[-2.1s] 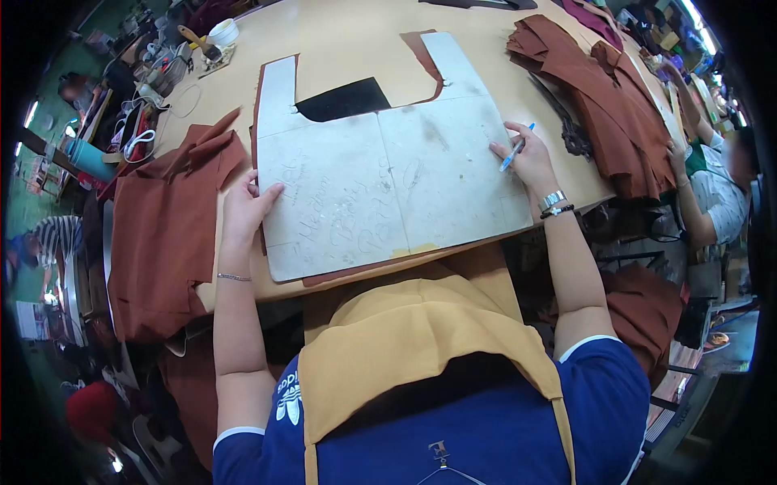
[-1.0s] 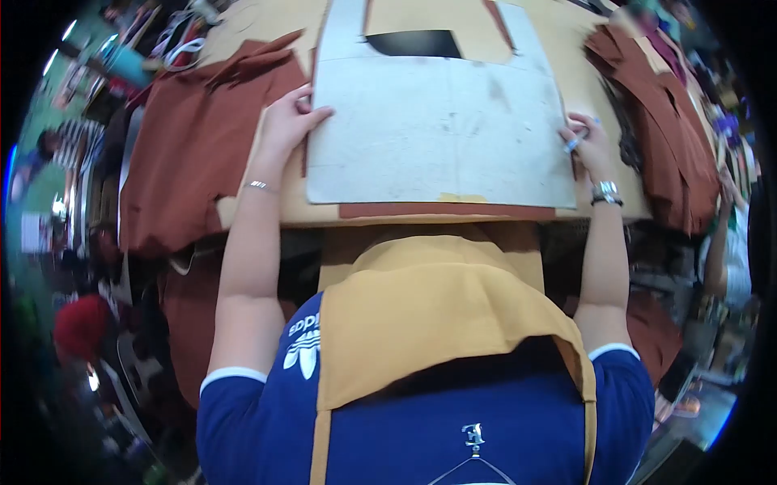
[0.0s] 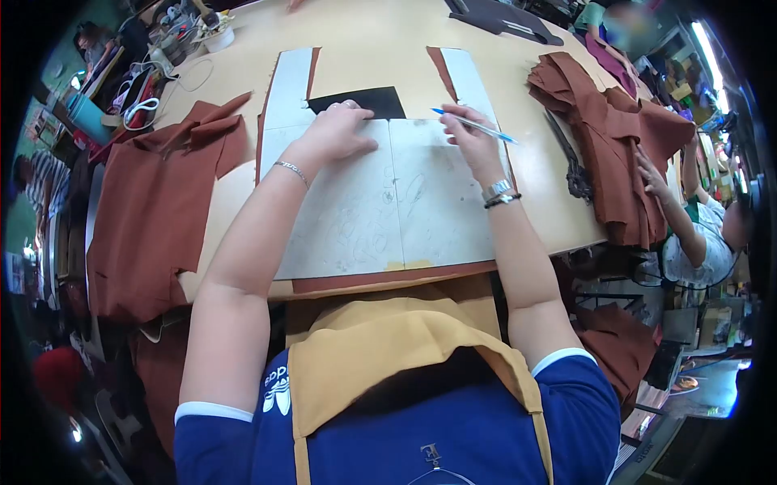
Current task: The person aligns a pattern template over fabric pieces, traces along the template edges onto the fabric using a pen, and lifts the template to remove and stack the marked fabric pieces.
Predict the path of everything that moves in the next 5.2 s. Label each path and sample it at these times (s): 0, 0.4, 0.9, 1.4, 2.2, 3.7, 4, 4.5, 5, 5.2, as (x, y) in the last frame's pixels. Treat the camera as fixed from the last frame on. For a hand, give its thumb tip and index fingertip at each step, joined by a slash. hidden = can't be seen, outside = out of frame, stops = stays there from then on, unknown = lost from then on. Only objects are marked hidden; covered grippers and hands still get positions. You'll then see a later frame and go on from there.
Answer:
pale grey pattern template: (393, 188) (393, 198) (393, 198) (393, 198) (393, 198) (393, 198) (393, 198) (395, 213) (391, 214) (386, 218)
blue ballpoint pen: (474, 125) (431, 109) (425, 118) (411, 99) (340, 95) (494, 104) (497, 104) (522, 174) (493, 138) (404, 104)
left hand: (372, 142)/(368, 114) (371, 149)/(369, 123) (360, 155)/(353, 136) (347, 163)/(324, 129) (348, 163)/(317, 118) (348, 163)/(321, 125) (349, 163)/(320, 120) (346, 194)/(312, 147) (341, 158)/(311, 125) (341, 157)/(312, 124)
right hand: (447, 113)/(442, 111) (403, 112)/(406, 112) (398, 122)/(402, 122) (384, 100)/(384, 101) (316, 106)/(318, 105) (468, 103)/(470, 107) (474, 99)/(474, 103) (498, 155)/(504, 148) (475, 119)/(465, 117) (380, 103)/(376, 100)

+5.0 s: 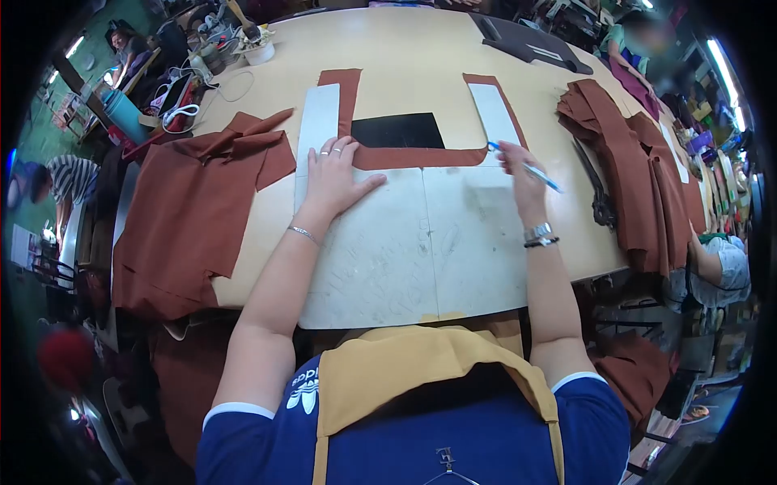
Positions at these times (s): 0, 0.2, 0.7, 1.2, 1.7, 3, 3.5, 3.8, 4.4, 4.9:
pale grey pattern template: (425, 236) (420, 240) (420, 240) (420, 240) (427, 237) (592, 171) stops
blue ballpoint pen: (526, 167) (444, 132) (379, 118) (379, 118) (525, 204) (572, 197) (519, 194) (510, 202) (508, 205) (504, 206)
rust-brown fabric piece: (419, 158) (419, 158) (419, 158) (419, 158) (419, 158) (400, 230) (234, 305) (167, 335) (212, 402) (212, 402)
left hand: (381, 180)/(353, 146) (381, 179)/(354, 146) (382, 182)/(353, 146) (381, 181)/(352, 145) (379, 180)/(356, 146) (310, 173)/(298, 177) (174, 236)/(186, 250) (131, 413)/(139, 409) (171, 345)/(150, 336) (174, 293)/(172, 276)
right hand: (509, 149)/(500, 146) (422, 130)/(417, 126) (357, 127)/(360, 128) (356, 125)/(360, 126) (510, 196)/(520, 184) (564, 182)/(581, 167) (500, 184)/(507, 164) (492, 195)/(497, 175) (492, 200)/(497, 178) (491, 203)/(496, 179)

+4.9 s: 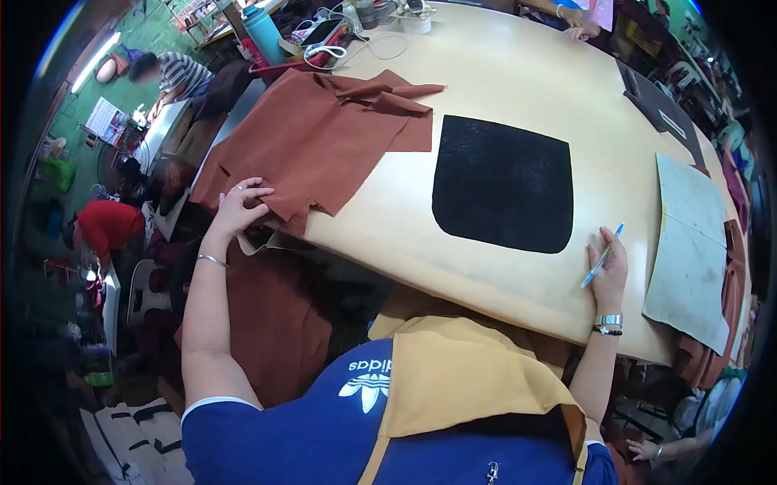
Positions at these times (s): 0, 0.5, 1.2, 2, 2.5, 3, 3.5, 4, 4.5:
blue ballpoint pen: (602, 256) (609, 238) (701, 290) (655, 225) (741, 271) (689, 106) (721, 160) (624, 283) (667, 341)
rust-brown fabric piece: (310, 139) (314, 148) (547, 180) (610, 296) (641, 243) (589, 132) (604, 44) (541, 180) (537, 220)
left hand: (266, 209)/(270, 193) (316, 95)/(313, 92) (442, 208)/(447, 200) (618, 270)/(625, 208) (551, 311)/(575, 279) (474, 40)/(490, 43) (497, 12)/(517, 8) (453, 195)/(464, 191) (428, 244)/(444, 238)
right hand: (592, 249)/(604, 229) (607, 213)/(599, 200) (706, 199)/(708, 179) (643, 205)/(654, 204) (734, 196)/(741, 186) (675, 97)/(677, 100) (717, 141)/(716, 127) (616, 276)/(618, 269) (675, 325)/(680, 336)

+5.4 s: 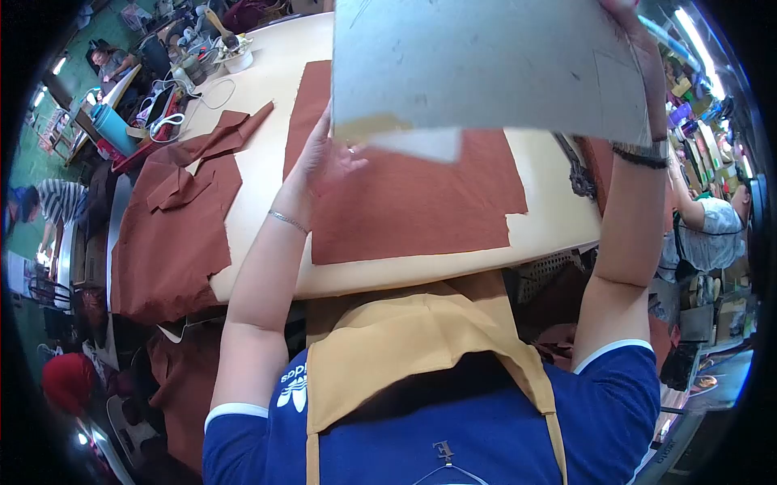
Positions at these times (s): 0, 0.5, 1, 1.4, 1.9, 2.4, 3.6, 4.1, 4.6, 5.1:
pale grey pattern template: (480, 67) (487, 99) (443, 90) (403, 177) (404, 181) (405, 181) (399, 185) (407, 185) stops
blue ballpoint pen: hidden hidden hidden (525, 177) (525, 181) (523, 179) (532, 185) (532, 150) (436, 114) (430, 119)
left hand: (330, 103)/(358, 111) (347, 125)/(359, 127) (324, 139)/(348, 138) (300, 191)/(289, 175) (301, 201)/(282, 185) (302, 200)/(284, 182) (291, 195)/(284, 185) (380, 140)/(377, 119) (388, 145)/(387, 123) (372, 150)/(364, 135)
right hand: outside (578, 55)/(548, 41) (573, 24)/(548, 5) (509, 169)/(515, 154) (504, 178)/(514, 165) (501, 180)/(514, 166) (513, 181)/(518, 168) (522, 130)/(506, 131) (415, 118)/(418, 116) (408, 122)/(412, 121)

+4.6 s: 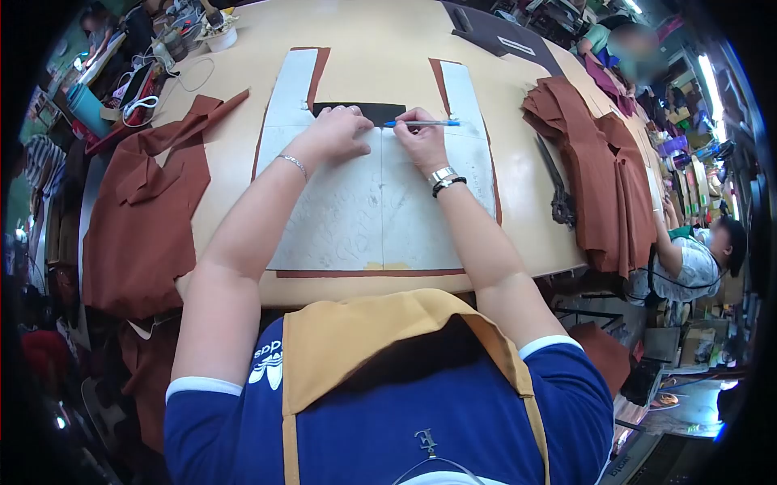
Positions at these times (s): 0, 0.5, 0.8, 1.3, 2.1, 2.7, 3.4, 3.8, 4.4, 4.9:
blue ballpoint pen: (421, 124) (413, 129) (421, 120) (343, 94) (330, 97) (456, 113) (484, 120) (495, 118) (486, 122) (500, 127)
left hand: (365, 152)/(367, 127) (347, 156)/(341, 139) (347, 155)/(330, 128) (348, 156)/(317, 120) (343, 155)/(317, 120) (343, 157)/(319, 123) (346, 155)/(320, 123) (347, 159)/(332, 128) unknown
right hand: (397, 126)/(401, 124) (389, 129)/(393, 128) (398, 118)/(399, 117) (321, 102)/(324, 102) (317, 108)/(319, 107) (429, 109)/(428, 110) (459, 117)/(462, 121) (470, 113)/(470, 115) (461, 119)/(463, 121) (476, 117)/(474, 117)

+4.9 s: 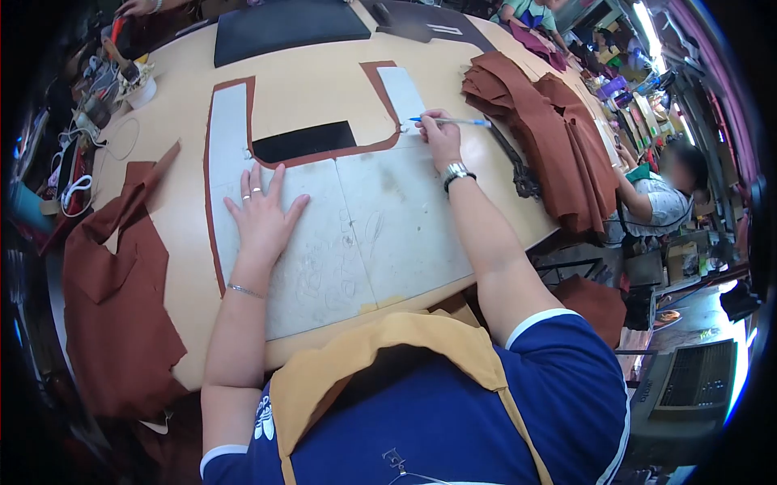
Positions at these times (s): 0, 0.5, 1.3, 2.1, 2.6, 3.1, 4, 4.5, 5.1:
pale grey pattern template: (352, 230) (365, 243) (520, 136) (528, 163) stops
blue ballpoint pen: (449, 120) (483, 199) (583, 187) (411, 222) (412, 223) (410, 224) (309, 298) (327, 369) outside
rust-brown fabric piece: (334, 154) (334, 154) (335, 207) (200, 477) (224, 459) stops
rust-brown fabric piece: (119, 303) (119, 303) (119, 303) (119, 303) (119, 303) (115, 303) (205, 298) (286, 311) (273, 429)
left hand: (304, 199)/(278, 167) (315, 216)/(288, 184) (213, 204)/(206, 208) outside (162, 412)/(131, 407) (87, 368)/(90, 363) (274, 364)/(269, 359) (215, 467)/(202, 465) outside
right hand: (422, 116)/(420, 116) (467, 192)/(474, 178) (580, 168)/(607, 171) (391, 223)/(387, 193) (396, 221)/(391, 194) (396, 224)/(394, 197) (311, 326)/(304, 327) (304, 363)/(294, 365) outside

